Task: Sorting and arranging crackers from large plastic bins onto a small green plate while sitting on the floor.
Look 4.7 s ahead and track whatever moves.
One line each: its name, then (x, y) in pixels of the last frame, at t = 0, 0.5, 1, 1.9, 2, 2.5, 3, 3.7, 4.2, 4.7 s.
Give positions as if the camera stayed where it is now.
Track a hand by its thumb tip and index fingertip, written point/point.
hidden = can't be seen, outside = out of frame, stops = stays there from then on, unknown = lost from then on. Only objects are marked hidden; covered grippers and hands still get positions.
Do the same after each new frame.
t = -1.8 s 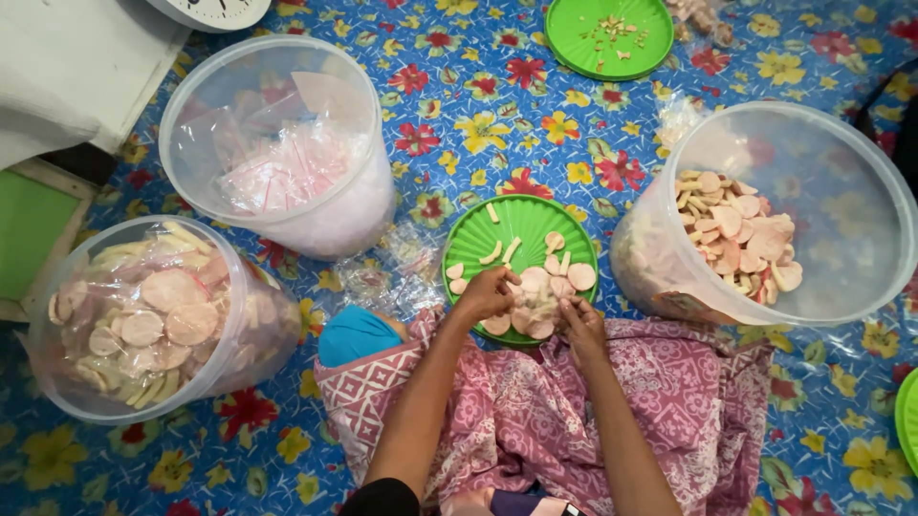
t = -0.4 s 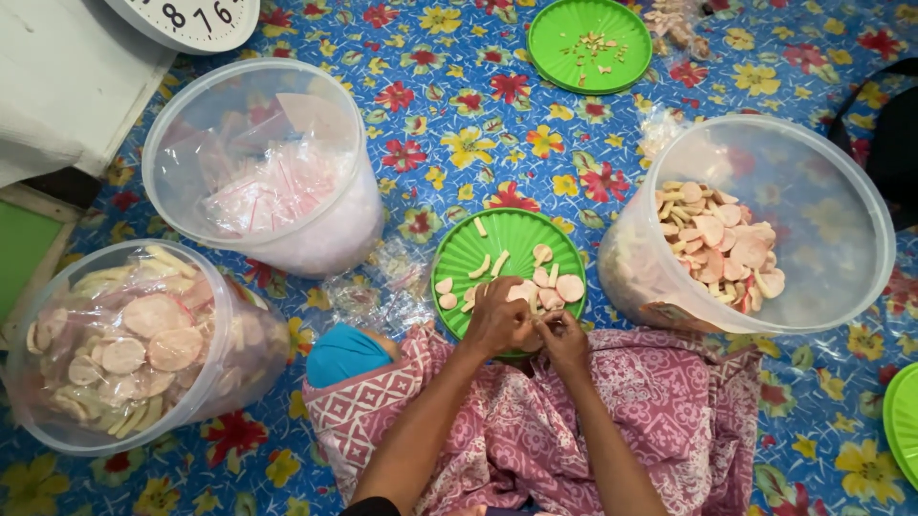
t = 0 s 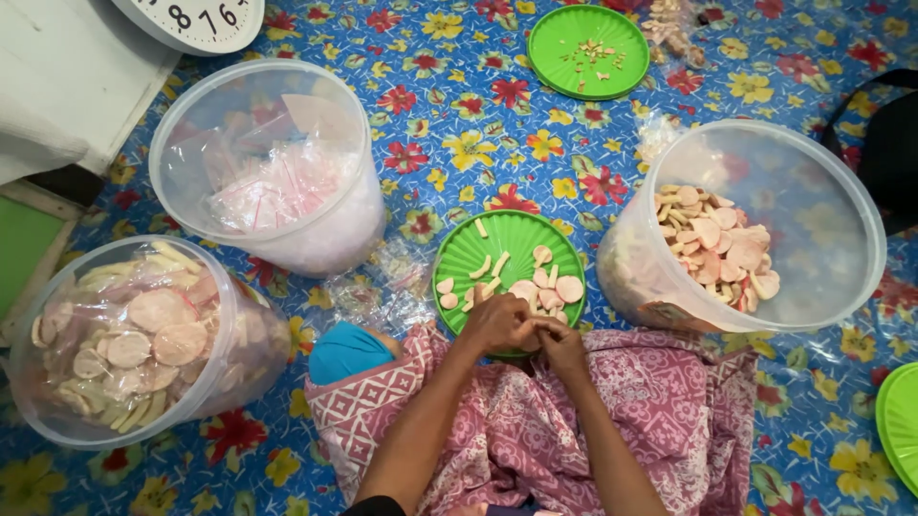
small clear plastic bag with crackers: (528, 315) (524, 316) (521, 322) (510, 291) (508, 287) (502, 277) (501, 274) (466, 246) (397, 264) (471, 252)
left hand: (534, 322)/(524, 321) (526, 313)/(528, 293) (525, 327)/(528, 309) (506, 281)/(503, 270) (503, 278)/(500, 269) (501, 277)/(498, 274) (499, 280)/(497, 275) (461, 249)/(455, 241) (390, 268)/(385, 260) (463, 255)/(462, 247)
right hand: (537, 326)/(531, 319) (536, 321)/(540, 311) (532, 326)/(527, 315) (560, 315)/(559, 319) (574, 312)/(566, 326) (586, 445)/(563, 397) (643, 330)/(656, 264) (451, 368)/(443, 346) (395, 339)/(394, 332) (389, 431)/(387, 374)

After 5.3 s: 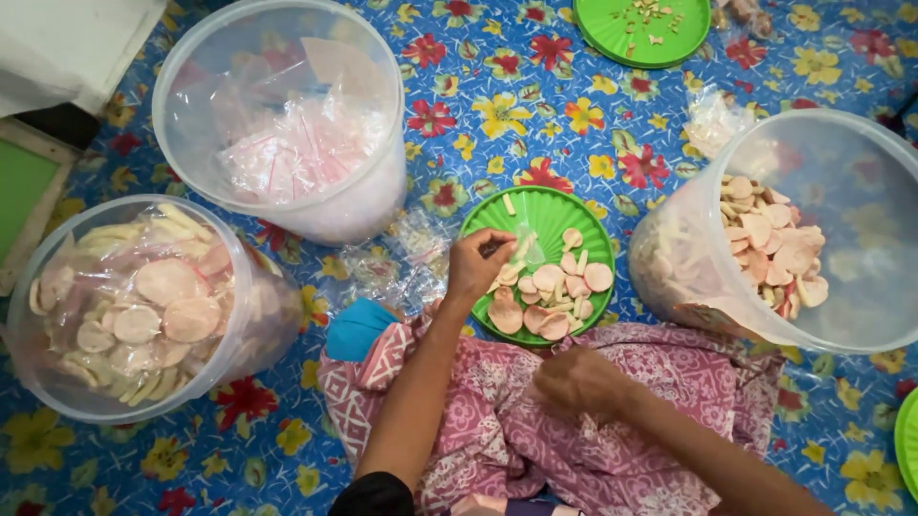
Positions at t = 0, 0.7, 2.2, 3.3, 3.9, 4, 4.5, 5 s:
small clear plastic bag with crackers: (522, 248) (522, 241) (551, 309) (553, 306) (547, 287) (537, 277) (492, 236) (509, 237)
left hand: (513, 246)/(513, 234) (512, 239)/(511, 228) (547, 321)/(556, 296) (551, 310)/(563, 292) (536, 284)/(544, 269) (523, 267)/(526, 252) (489, 239)/(484, 223) (501, 238)/(497, 223)
right hand: (539, 401)/(555, 392) (505, 283)/(514, 282) (562, 314)/(565, 304) (576, 306)/(576, 303) (586, 309)/(598, 302) (585, 310)/(594, 303) (542, 304)/(539, 294) (507, 290)/(504, 275)

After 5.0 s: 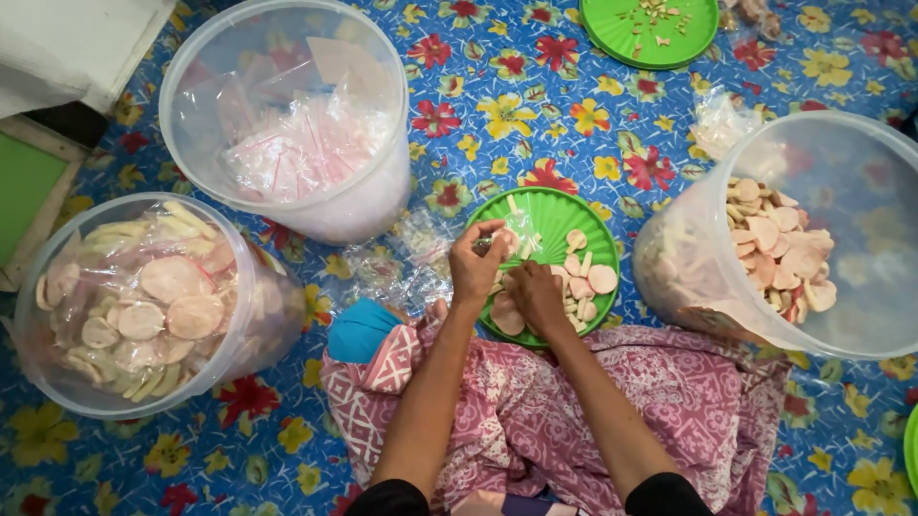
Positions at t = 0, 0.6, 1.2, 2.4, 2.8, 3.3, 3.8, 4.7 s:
small clear plastic bag with crackers: (514, 236) (553, 281) (553, 305) (505, 237) (501, 230) (508, 233) (557, 278) (563, 299)
left hand: (505, 237)/(501, 222) (543, 274)/(550, 259) (548, 307)/(558, 286) (498, 236)/(497, 220) (496, 230)/(489, 213) (505, 234)/(500, 217) (542, 269)/(550, 254) (557, 306)/(570, 277)
right hand: (512, 290)/(508, 275) (575, 302)/(580, 297) (572, 306)/(576, 299) (552, 305)/(554, 297) (478, 285)/(480, 273) (490, 290)/(494, 277) (574, 298)/(583, 286) (576, 307)/(580, 296)

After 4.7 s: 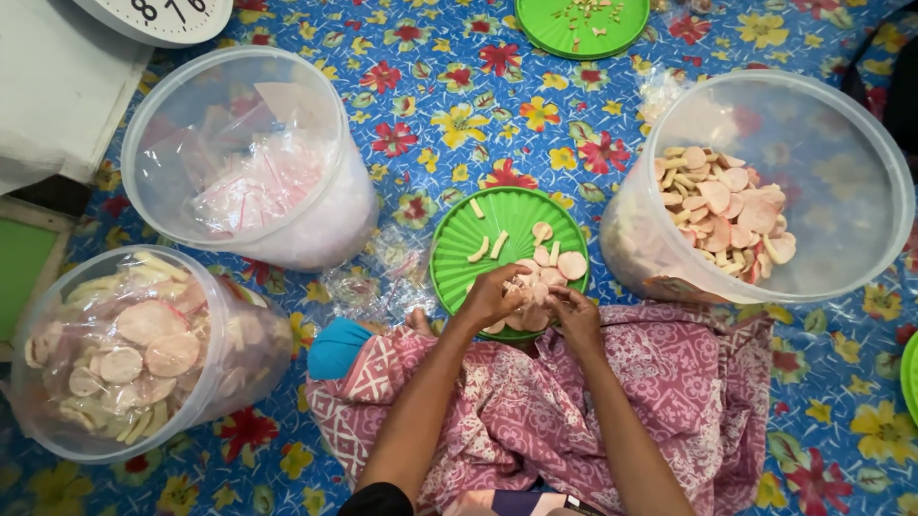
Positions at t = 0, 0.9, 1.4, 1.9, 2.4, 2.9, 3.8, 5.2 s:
small clear plastic bag with crackers: (532, 291) (527, 282) (488, 253) (487, 251) (489, 250) (488, 249) (527, 289) (529, 282)
left hand: (525, 298)/(532, 268) (520, 283)/(526, 266) (489, 256)/(488, 237) (486, 254)/(485, 236) (489, 253)/(487, 235) (489, 254)/(489, 236) (520, 296)/(528, 278) (514, 289)/(524, 271)
right hand: (547, 297)/(550, 286) (545, 292)/(548, 282) (508, 296)/(502, 289) (492, 295)/(492, 292) (471, 301)/(487, 300) (487, 294)/(490, 292) (549, 296)/(552, 289) (550, 291)/(553, 287)

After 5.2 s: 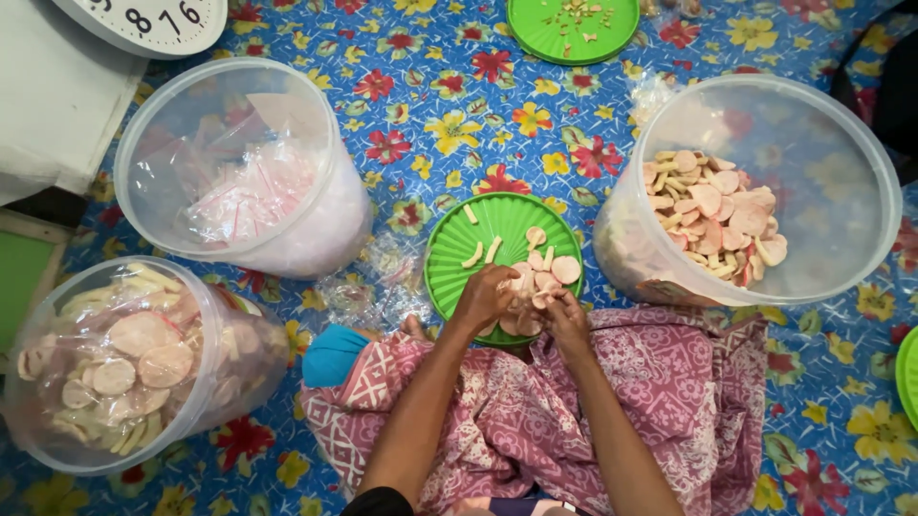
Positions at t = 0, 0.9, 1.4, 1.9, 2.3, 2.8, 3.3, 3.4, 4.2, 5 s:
small clear plastic bag with crackers: (525, 288) (535, 294) (532, 301) (530, 302) (531, 303) (526, 298) (524, 301) (522, 302) (527, 308) (364, 247)
left hand: (510, 295)/(519, 277) (530, 309)/(533, 282) (525, 299)/(528, 288) (527, 298)/(531, 287) (530, 308)/(534, 286) (513, 293)/(529, 271) (521, 315)/(524, 283) (521, 301)/(521, 283) (525, 309)/(522, 305) (340, 252)/(335, 254)
right hand: (546, 297)/(549, 292) (553, 298)/(553, 293) (555, 298)/(557, 294) (546, 300)/(550, 298) (548, 295)/(545, 296) (544, 300)/(549, 293) (546, 300)/(546, 294) (538, 302)/(536, 296) (528, 310)/(530, 310) (534, 310)/(533, 314)

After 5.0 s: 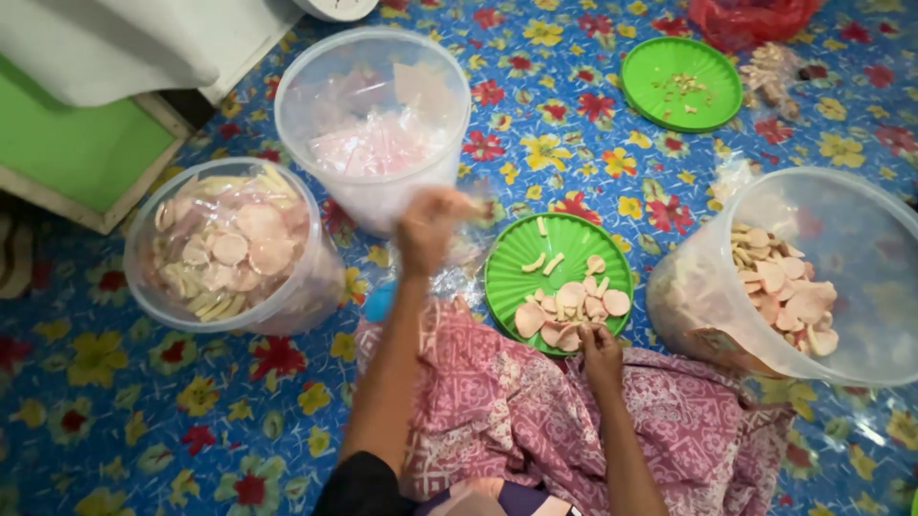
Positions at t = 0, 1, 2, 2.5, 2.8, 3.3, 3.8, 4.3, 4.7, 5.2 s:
small clear plastic bag with crackers: (475, 209) (190, 228) stops
small empty clear plastic bag: hidden hidden hidden (470, 241) (474, 234) (510, 212) (518, 234) (525, 239) stops
left hand: (461, 203)/(457, 204) (345, 199)/(326, 182) (466, 251)/(465, 250) (465, 232)/(465, 225) (465, 219)/(463, 226) (493, 214)/(488, 209) (514, 241)/(513, 234) (525, 244)/(521, 242) (528, 247)/(524, 246) (530, 248)/(527, 245)
right hand: (584, 326)/(581, 329) (503, 357)/(490, 341) (497, 376)/(494, 351) (501, 371)/(495, 346) (502, 364)/(494, 351) (504, 367)/(492, 352) (497, 366)/(490, 352) (497, 371)/(491, 352) (500, 360)/(491, 344) (497, 359)/(488, 347)

